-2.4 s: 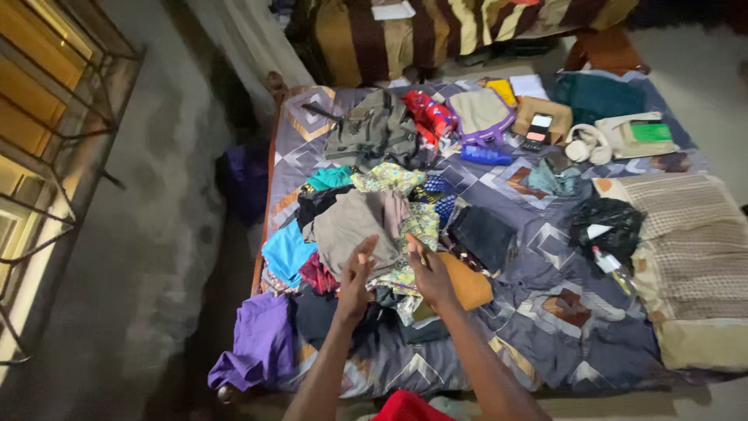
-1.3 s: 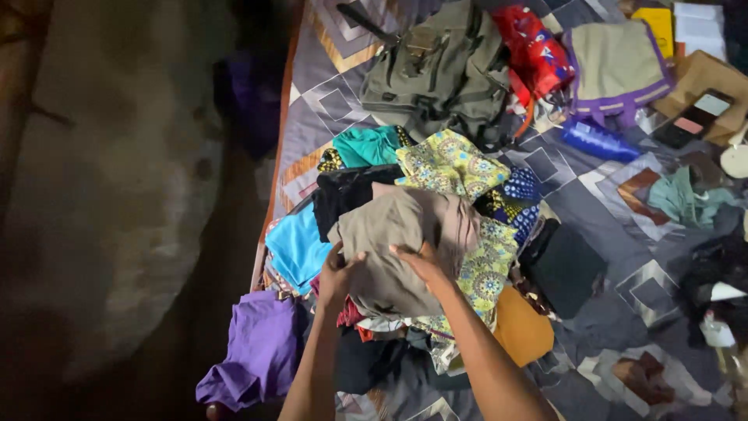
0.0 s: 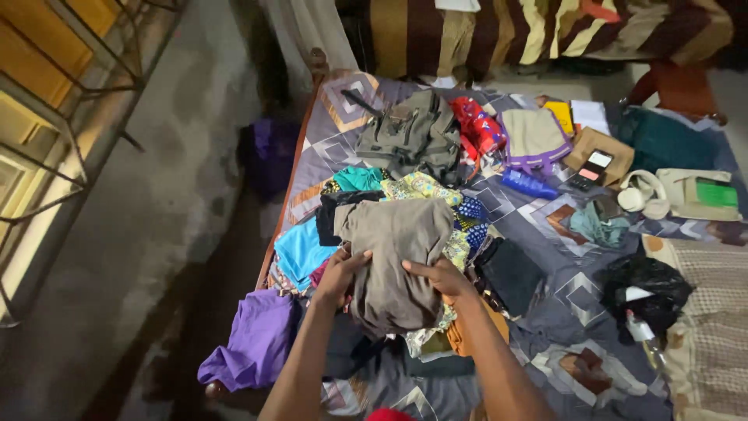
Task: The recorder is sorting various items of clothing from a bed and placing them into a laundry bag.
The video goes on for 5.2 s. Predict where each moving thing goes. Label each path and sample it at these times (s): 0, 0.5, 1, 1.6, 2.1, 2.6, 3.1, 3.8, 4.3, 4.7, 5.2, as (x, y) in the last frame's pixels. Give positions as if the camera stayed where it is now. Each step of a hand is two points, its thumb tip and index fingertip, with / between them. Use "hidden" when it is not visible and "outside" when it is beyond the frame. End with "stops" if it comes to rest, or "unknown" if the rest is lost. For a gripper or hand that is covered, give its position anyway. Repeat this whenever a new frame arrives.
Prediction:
folded grey-taupe garment: (395, 264) (317, 343) outside outside outside outside outside outside outside outside outside
left hand: (369, 252)/(374, 245) (286, 336)/(287, 317) outside outside outside outside outside outside outside outside outside
right hand: (406, 264)/(401, 248) (332, 332)/(322, 312) outside outside outside outside outside outside outside outside outside

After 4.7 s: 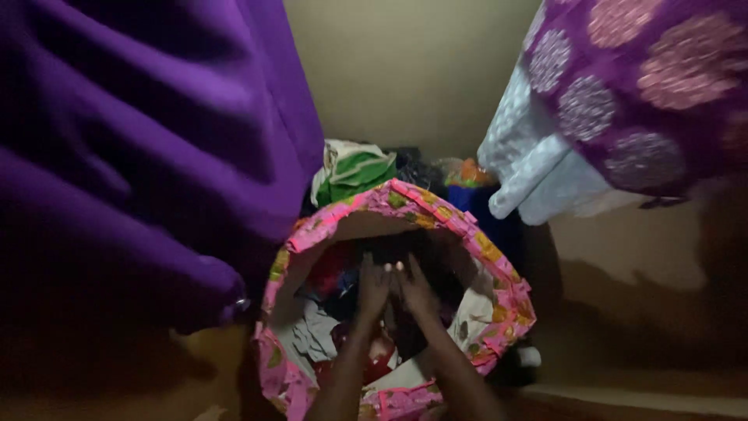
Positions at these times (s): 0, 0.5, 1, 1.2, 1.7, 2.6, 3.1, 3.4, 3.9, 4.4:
left hand: (389, 267)/(379, 261) (342, 338)/(349, 306) outside outside outside unknown
right hand: (399, 265)/(411, 254) (405, 319)/(402, 295) outside/(290, 420) outside outside unknown

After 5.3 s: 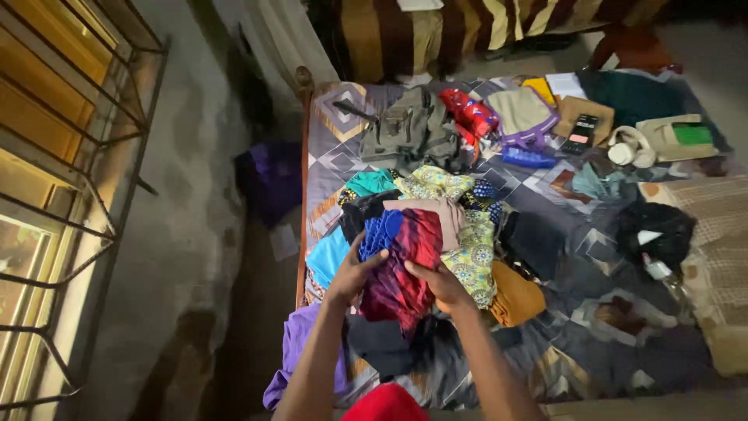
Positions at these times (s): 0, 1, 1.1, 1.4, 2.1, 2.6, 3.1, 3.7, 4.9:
red and blue patterned garment: (400, 262) outside outside outside outside outside outside outside outside
left hand: (385, 252)/(376, 229) outside outside outside outside outside outside outside outside
right hand: (409, 265)/(403, 251) outside outside outside outside outside outside outside outside

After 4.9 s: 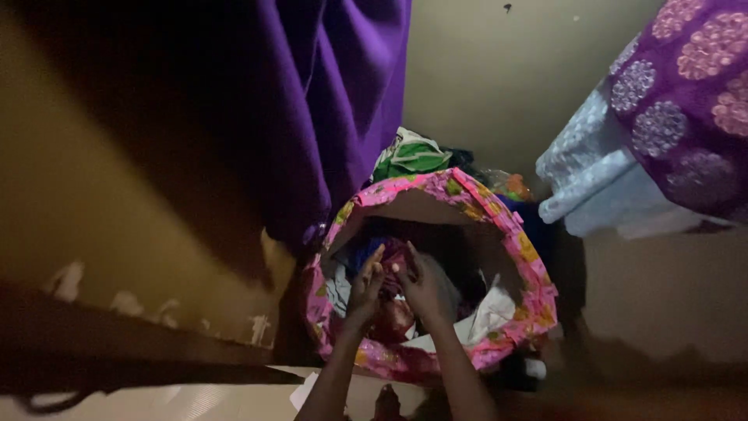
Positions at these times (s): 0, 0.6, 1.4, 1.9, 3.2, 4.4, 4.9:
left hand: (377, 266)/(381, 247) (321, 372)/(334, 325) outside unknown
right hand: (394, 266)/(408, 241) (354, 354)/(365, 314) outside outside outside unknown

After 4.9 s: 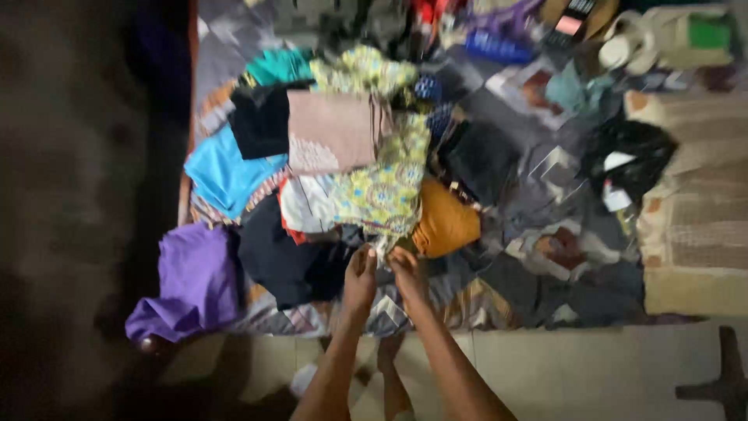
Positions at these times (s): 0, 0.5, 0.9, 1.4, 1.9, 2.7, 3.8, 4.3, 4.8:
cream T-shirt with navy print: (382, 248) (386, 246) (383, 253) (385, 286) (405, 367) outside outside outside outside
left hand: (371, 252)/(372, 247) (377, 258)/(379, 249) (373, 254)/(385, 252) (374, 312)/(375, 298) (373, 383)/(389, 371) outside outside outside outside
right hand: (392, 257)/(395, 249) (384, 243)/(389, 244) (394, 270)/(394, 265) (454, 260)/(435, 244) (486, 328)/(405, 319) outside outside outside outside

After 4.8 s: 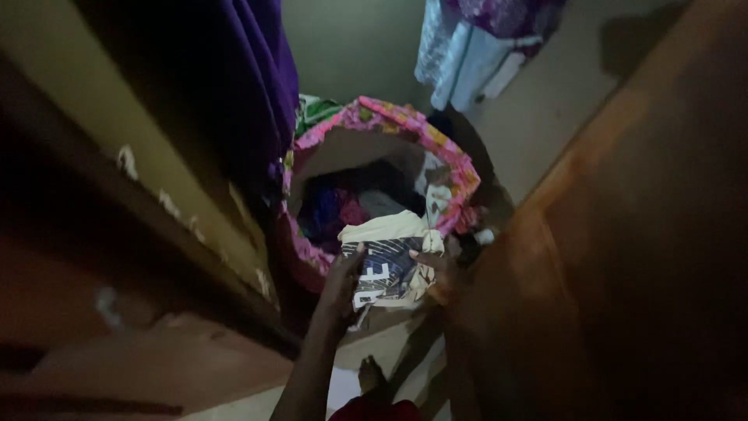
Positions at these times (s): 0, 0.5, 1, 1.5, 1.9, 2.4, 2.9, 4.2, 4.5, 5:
cream T-shirt with navy print: (389, 262) (361, 182) (304, 203) (297, 208) (297, 208) (297, 208) hidden hidden hidden hidden
left hand: (361, 244)/(370, 241) (344, 202)/(330, 194) (325, 220)/(302, 228) (324, 212)/(312, 220) (313, 192)/(314, 186) (285, 243)/(287, 229) outside outside outside outside
right hand: (418, 265)/(411, 250) (380, 189)/(381, 192) (307, 207)/(309, 200) (312, 196)/(309, 195) (346, 157)/(334, 160) (314, 201)/(300, 210) (236, 399)/(220, 401) outside outside outside

